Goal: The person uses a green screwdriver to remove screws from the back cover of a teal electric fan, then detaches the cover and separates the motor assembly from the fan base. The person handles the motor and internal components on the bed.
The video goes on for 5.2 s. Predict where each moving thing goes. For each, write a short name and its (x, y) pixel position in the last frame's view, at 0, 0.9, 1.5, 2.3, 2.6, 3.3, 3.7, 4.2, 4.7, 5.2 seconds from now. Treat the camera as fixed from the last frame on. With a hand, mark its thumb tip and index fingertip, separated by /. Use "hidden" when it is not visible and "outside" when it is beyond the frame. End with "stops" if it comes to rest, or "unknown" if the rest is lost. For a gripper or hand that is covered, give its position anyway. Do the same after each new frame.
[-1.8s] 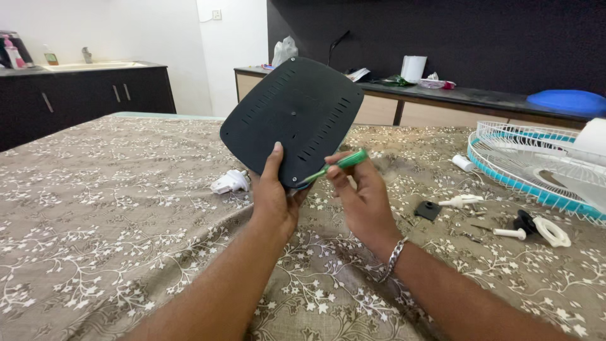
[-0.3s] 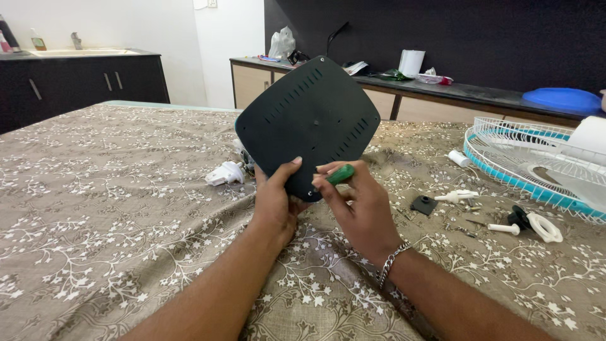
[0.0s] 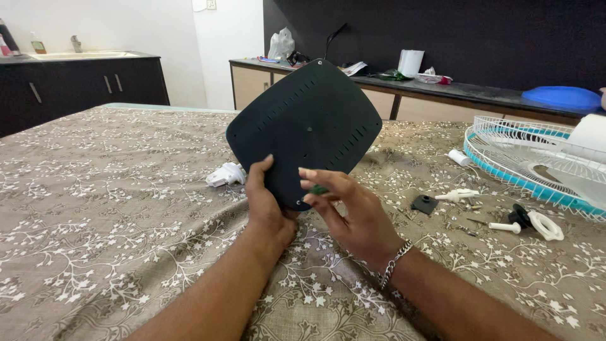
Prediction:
teal fan base with black cover: (306, 130) (314, 134) (316, 137) (313, 135) (314, 137) (312, 136) (313, 138) stops
green screwdriver: (317, 191) (310, 200) (304, 206) hidden hidden hidden (300, 202) (310, 198) (316, 190) (300, 204)
left hand: (267, 156)/(288, 154) (251, 150)/(283, 149) (254, 147)/(285, 147) (252, 147)/(280, 150) (253, 147)/(278, 148) (251, 146)/(276, 148) (252, 145)/(276, 147) (252, 149)/(266, 162) (255, 146)/(271, 150) (254, 147)/(267, 156)
right hand: (312, 201)/(309, 170) (292, 218)/(285, 195) (294, 219)/(290, 188) (293, 226)/(291, 211) (297, 219)/(292, 196) (302, 220)/(292, 202) (301, 217)/(297, 196) (304, 209)/(304, 182) (317, 198)/(318, 167) (302, 214)/(294, 190)

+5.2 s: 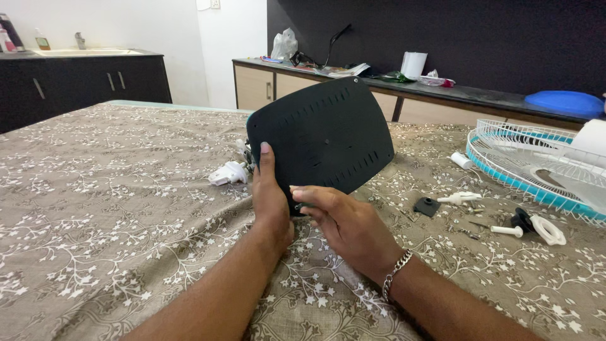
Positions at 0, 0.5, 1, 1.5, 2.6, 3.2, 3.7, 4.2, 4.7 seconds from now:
teal fan base with black cover: (322, 140) (321, 141) (340, 147) (329, 155) (328, 166) (315, 141) (333, 136) (337, 147) (341, 149)
green screwdriver: (305, 205) (308, 211) (309, 187) (421, 169) (432, 190) (339, 143) (287, 139) (283, 139) (292, 140)
small silver screw: hidden hidden hidden hidden hidden (309, 154) (259, 154) hidden hidden
left hand: (260, 147)/(272, 156) (260, 146)/(270, 155) (278, 149)/(278, 158) (272, 146)/(280, 148) (274, 146)/(266, 130) (254, 153)/(249, 145) (251, 159)/(257, 148) (251, 160)/(266, 149) (262, 160)/(249, 136)
right hand: (307, 214)/(300, 190) (305, 216)/(308, 199) (301, 203)/(302, 179) (401, 180)/(410, 192) (418, 206)/(420, 205) (319, 151)/(312, 151) (270, 150)/(266, 151) (263, 148)/(262, 153) (266, 145)/(282, 156)

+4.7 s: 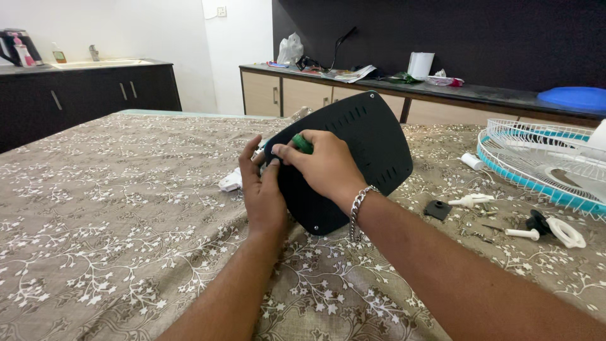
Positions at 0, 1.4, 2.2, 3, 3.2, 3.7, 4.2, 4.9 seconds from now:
teal fan base with black cover: (352, 152) (342, 158) (341, 151) (339, 151) (338, 151) (339, 152) (333, 149) (349, 145)
green screwdriver: (303, 145) (297, 213) (299, 224) (299, 226) (299, 227) (297, 226) (296, 219) (298, 155)
small silver screw: hidden (273, 151) (270, 155) (271, 157) (270, 158) (269, 160) stops
left hand: (274, 165)/(260, 141) (278, 155)/(267, 150) (278, 159)/(270, 154) (278, 161)/(273, 156) (274, 163)/(271, 149) (272, 164)/(270, 160) (282, 166)/(268, 142) (279, 165)/(260, 146)
right hand: (278, 150)/(293, 161) (285, 219)/(289, 175) (299, 238)/(293, 222) (301, 236)/(294, 222) (298, 237)/(295, 223) (292, 234)/(293, 217) (290, 228)/(292, 202) (288, 166)/(289, 151)

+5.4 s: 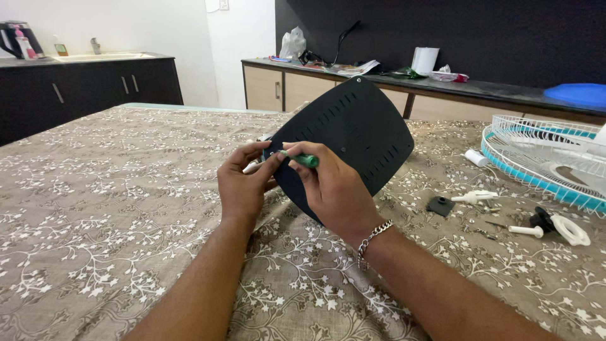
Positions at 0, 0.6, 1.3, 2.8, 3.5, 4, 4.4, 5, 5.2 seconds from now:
left hand: (279, 156)/(270, 145) (272, 158)/(270, 147) (268, 160)/(262, 142) (269, 156)/(256, 145) (269, 156)/(270, 155) (267, 155)/(269, 152) (264, 156)/(271, 158) (269, 156)/(269, 147) (270, 155)/(268, 146)
right hand: (295, 163)/(296, 149) (294, 176)/(289, 155) (270, 169)/(239, 149) (268, 157)/(248, 138) (276, 160)/(248, 130) (267, 156)/(246, 125) (261, 161)/(249, 143) (265, 155)/(252, 145) (264, 158)/(256, 143)

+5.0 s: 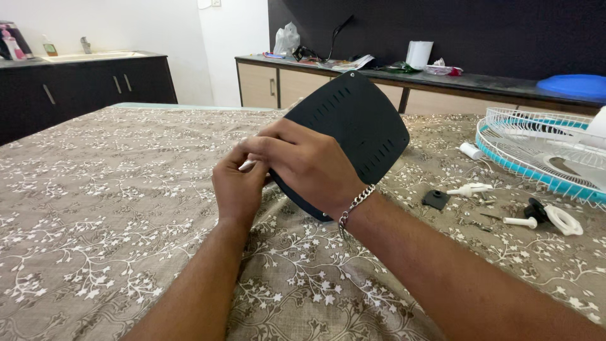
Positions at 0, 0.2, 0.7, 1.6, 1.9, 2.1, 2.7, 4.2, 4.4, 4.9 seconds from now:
teal fan base with black cover: (347, 136) (348, 139) (348, 137) (352, 153) (357, 159) (348, 159) (336, 160) (340, 159) (340, 157) (335, 141)
green screwdriver: hidden hidden (274, 138) (422, 158) (429, 192) (423, 198) (471, 172) (469, 208) (459, 211) (425, 172)
left hand: (266, 154)/(266, 145) (266, 153)/(264, 144) (271, 156)/(253, 151) (333, 187)/(319, 173) (322, 175)/(307, 168) (309, 165)/(297, 163) (247, 148)/(270, 158) (312, 189)/(293, 177) (315, 190)/(296, 174) (296, 162)/(290, 168)
right hand: (260, 153)/(247, 143) (259, 156)/(252, 141) (268, 148)/(267, 131) (401, 161)/(409, 175) (415, 209)/(419, 207) (412, 212)/(416, 208) (453, 167)/(450, 170) (459, 228)/(452, 225) (453, 224)/(454, 228) (408, 175)/(406, 182)

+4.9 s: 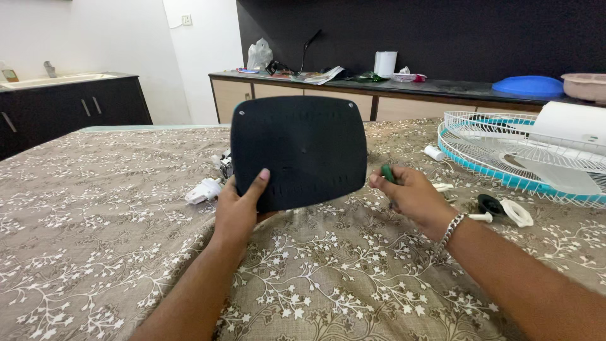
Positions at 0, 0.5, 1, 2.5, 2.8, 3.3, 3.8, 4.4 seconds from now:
teal fan base with black cover: (301, 152) (283, 143) (258, 159) stops
green screwdriver: (388, 175) (365, 208) (360, 167) (356, 167) (354, 172) (358, 174) stops
small silver screw: (368, 183) hidden hidden (334, 164) stops
left hand: (262, 174)/(259, 180) (231, 162)/(235, 170) (305, 171)/(307, 175) (314, 173)/(320, 175) (313, 172)/(318, 173) stops
right hand: (373, 179)/(372, 186) (346, 164)/(347, 187) (347, 164)/(336, 169) (337, 161)/(336, 163) (337, 165)/(335, 156) (336, 170)/(336, 162) (333, 167)/(332, 158) (331, 175)/(339, 158)

